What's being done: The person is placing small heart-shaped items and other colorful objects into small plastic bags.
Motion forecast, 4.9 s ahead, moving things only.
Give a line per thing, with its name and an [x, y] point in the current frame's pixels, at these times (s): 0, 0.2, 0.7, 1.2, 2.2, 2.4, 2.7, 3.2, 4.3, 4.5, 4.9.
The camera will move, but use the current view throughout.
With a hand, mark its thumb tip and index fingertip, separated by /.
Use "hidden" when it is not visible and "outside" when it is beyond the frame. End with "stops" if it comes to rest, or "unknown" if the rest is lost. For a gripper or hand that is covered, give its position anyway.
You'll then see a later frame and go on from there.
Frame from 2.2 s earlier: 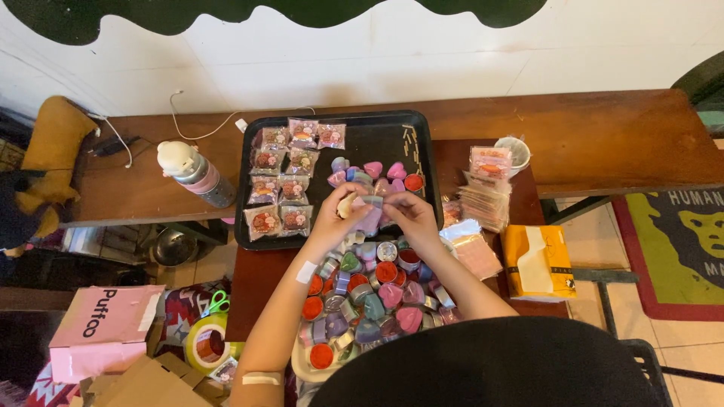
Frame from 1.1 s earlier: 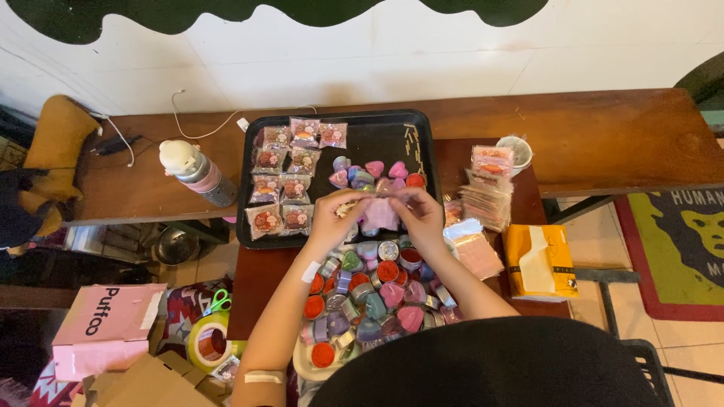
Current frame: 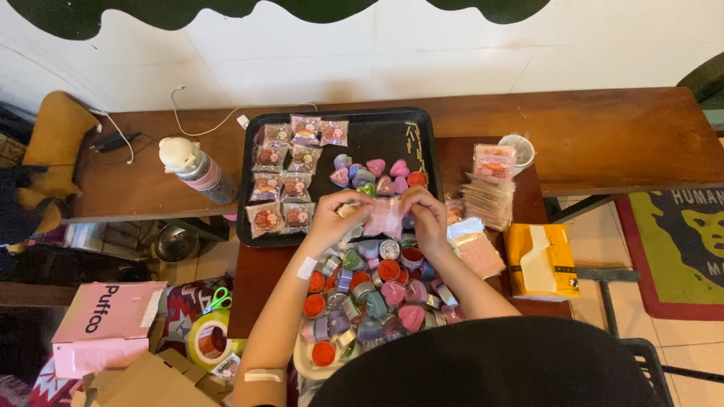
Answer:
pink printed bag with candle: [384, 217] [378, 212] [377, 208] [383, 204] [324, 143] [333, 153] [320, 152] [327, 158] stops
crumpled beige wiping tissue: [346, 210] [345, 209] [343, 211] [368, 217] [295, 169] hidden hidden hidden [377, 214] [385, 218] [381, 221]
left hand: [370, 210]/[374, 204] [367, 204]/[368, 182] [363, 201]/[365, 183] [387, 223]/[386, 191] [290, 168]/[293, 159] [301, 174]/[306, 166] [314, 180]/[315, 171] [326, 195]/[322, 172] [363, 209]/[381, 187] [374, 226]/[385, 193] [373, 219]/[378, 194]
right hand: [409, 210]/[406, 211] [397, 208]/[395, 207] [396, 203]/[405, 194] [396, 205]/[400, 197] [335, 150]/[330, 128] [343, 153]/[334, 139] [329, 146]/[329, 129] [459, 231]/[450, 209] [394, 225]/[396, 206] stops

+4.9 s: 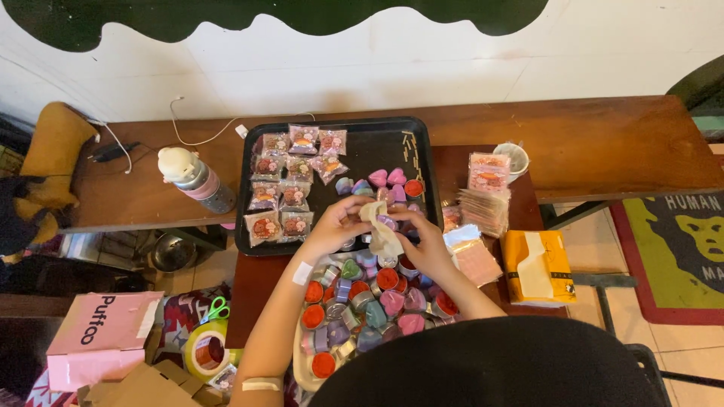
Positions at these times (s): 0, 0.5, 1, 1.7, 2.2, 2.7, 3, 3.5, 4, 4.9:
crumpled beige wiping tissue: [380, 230] hidden hidden [380, 265] [421, 229] [465, 247] hidden hidden hidden [398, 215]
lilac heart-shaped candle: [387, 222] [390, 219] [389, 217] [376, 236] [337, 219] [351, 220] [423, 242] hidden hidden [359, 173]
pink printed plastic bag: [476, 261] [476, 261] [476, 261] [476, 261] [476, 261] [470, 251] [458, 227] [457, 212] [453, 203] [392, 202]
left hand: [372, 227]/[377, 203] [329, 183]/[314, 170] [314, 162]/[316, 151] [383, 255]/[384, 218] [353, 233]/[346, 211] [362, 229]/[357, 202] [429, 260]/[438, 231] [449, 262]/[473, 232] [453, 267]/[463, 240] [370, 189]/[372, 167]
right hand: [395, 235]/[392, 216] [396, 228]/[399, 209] [396, 226]/[399, 206] [384, 244]/[383, 225] [440, 207]/[436, 206] [471, 268]/[474, 269] [466, 222]/[468, 217] [460, 201]/[461, 195] [465, 189]/[462, 181] [401, 209]/[402, 204]

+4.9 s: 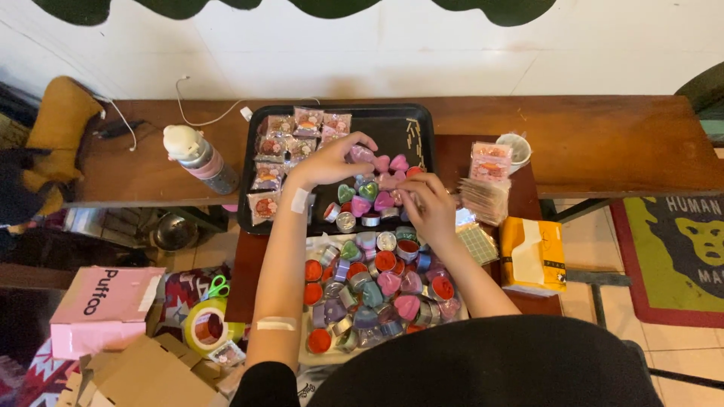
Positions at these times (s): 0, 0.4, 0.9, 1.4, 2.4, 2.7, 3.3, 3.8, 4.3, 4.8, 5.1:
crumpled beige wiping tissue: [398, 197] [397, 205] [397, 214] [400, 214] [410, 207] [409, 205] [410, 206] [411, 206] [411, 206] [417, 202] [417, 204]
lilac heart-shaped candle: [361, 155] [366, 163] [366, 194] [380, 205] [381, 194] [383, 196] [380, 203] [374, 210] [378, 221] [383, 215] [382, 215]
pink printed plastic bag: [393, 184] [395, 181] [380, 196] [381, 203] [379, 193] [380, 194] [378, 202] [374, 207] [377, 217] [383, 213] [382, 213]
left hand: [372, 171]/[374, 150] [386, 171]/[367, 147] [375, 208]/[361, 164] [375, 221]/[386, 175] [366, 198]/[363, 190] [369, 203]/[363, 194] [376, 215]/[379, 194] [377, 211]/[382, 192] [375, 207]/[382, 197] [374, 206]/[375, 187] [370, 203]/[371, 185]
right hand: [401, 191]/[403, 186] [400, 193]/[407, 194] [374, 221]/[377, 187] [378, 221]/[384, 191] [389, 210]/[388, 187] [391, 206]/[389, 184] [388, 208]/[389, 190] [388, 210]/[393, 201] [391, 210]/[394, 205] [398, 201]/[402, 199] [398, 202]/[402, 200]

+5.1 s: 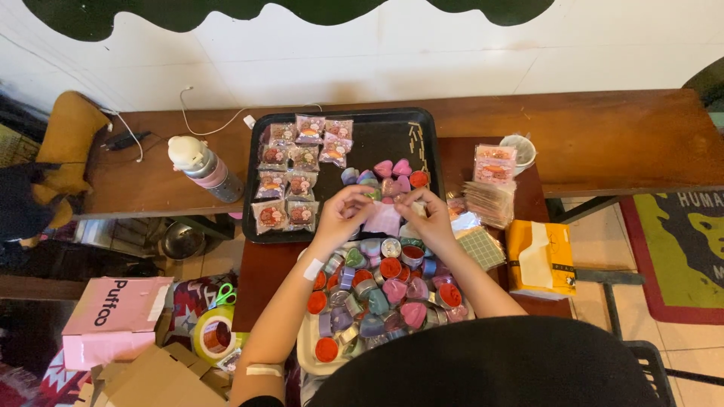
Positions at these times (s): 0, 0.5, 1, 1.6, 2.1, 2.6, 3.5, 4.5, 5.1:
crumpled beige wiping tissue: [419, 209] [419, 212] [418, 217] [416, 214] [421, 205] [419, 202] [428, 198] [404, 223] [390, 217]
lilac heart-shaped candle: [384, 222] [384, 225] [379, 223] [377, 218] [381, 213] [363, 199] [332, 173] stops
pink printed plastic bag: [384, 219] [384, 223] [379, 220] [377, 216] [381, 211] [310, 173] [332, 172] stops
round red tealight candle: [334, 219] [334, 219] [334, 219] [334, 219] [334, 219] [334, 219] [334, 219] [383, 218] [379, 213]
left hand: [371, 209]/[372, 191] [371, 214]/[375, 207] [367, 205]/[367, 208] [369, 209]/[373, 187] [372, 208]/[380, 203] [320, 177]/[309, 165] [335, 196]/[333, 182] [381, 231]/[388, 206] [379, 229]/[377, 205]
right hand: [399, 208]/[403, 206] [401, 213]/[398, 211] [404, 219]/[394, 216] [394, 217]/[394, 199] [403, 208]/[405, 193] [406, 199]/[403, 198] [415, 194]/[413, 193] [403, 208]/[416, 197] [395, 218]/[395, 198]

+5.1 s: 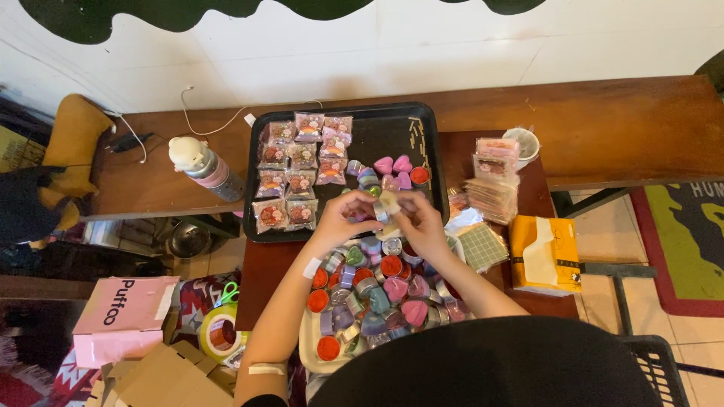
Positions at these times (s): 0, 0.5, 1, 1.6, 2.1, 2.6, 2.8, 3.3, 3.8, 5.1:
crumpled beige wiping tissue: [390, 215] [379, 221] [381, 225] [427, 189] stops
round red tealight candle: [379, 210] [367, 215] [369, 212] [370, 198] [373, 200] [378, 205] [386, 214] [479, 256] [480, 251] [388, 206]
green checked plastic bag: [483, 246] [483, 246] [483, 246] [483, 246] [483, 246] [481, 253] [484, 249] [478, 229] [474, 217] [369, 206]
left hand: [379, 227]/[376, 203] [372, 226]/[372, 211] [374, 221]/[370, 205] [373, 212]/[368, 190] [376, 213]/[371, 190] [380, 218]/[377, 193] [389, 227]/[392, 201] [483, 272]/[479, 242] [487, 264]/[477, 236] [371, 210]/[376, 196]
right hand: [395, 216]/[395, 195] [385, 233]/[380, 209] [391, 225]/[383, 211] [440, 192]/[443, 185] [433, 196]/[442, 162] [489, 255]/[471, 243] [483, 236]/[479, 231] [472, 209]/[471, 202] [464, 191]/[466, 183] [376, 228]/[386, 186]

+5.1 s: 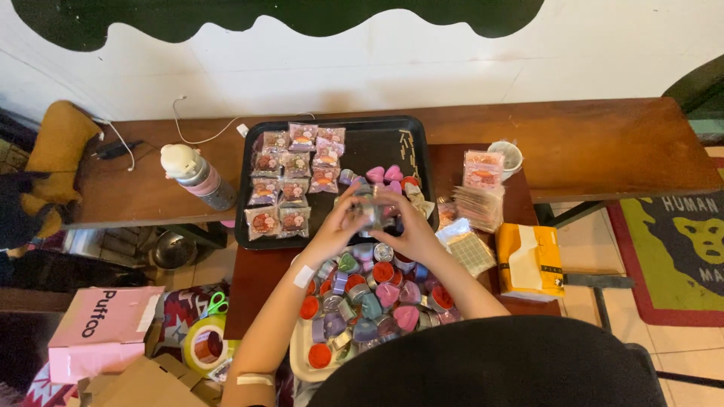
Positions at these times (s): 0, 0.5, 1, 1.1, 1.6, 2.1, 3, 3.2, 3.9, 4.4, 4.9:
round red tealight candle: [382, 214] [378, 216] [373, 216] [374, 215] [379, 210] [377, 214] [376, 214] [374, 214] hidden hidden [372, 230]
green checked plastic bag: [366, 211] [353, 205] [355, 207] [357, 207] [363, 210] [360, 211] [364, 214] [365, 215] [361, 223] [367, 229] [372, 227]
left hand: [366, 217]/[370, 203] [361, 215]/[354, 188] [356, 217]/[339, 183] [355, 217]/[341, 183] [360, 221]/[359, 198] [361, 220]/[350, 187] [363, 226]/[359, 192] [365, 227]/[366, 196] [371, 227]/[366, 195] [366, 219]/[366, 195] [365, 220]/[364, 211]
right hand: [371, 234]/[381, 193] [373, 232]/[376, 204] [379, 230]/[378, 202] [380, 230]/[378, 203] [388, 216]/[381, 202] [383, 222]/[380, 205] [381, 224]/[380, 206] [380, 227]/[383, 208] [373, 238]/[368, 220] [375, 236]/[380, 224] [386, 221]/[389, 218]

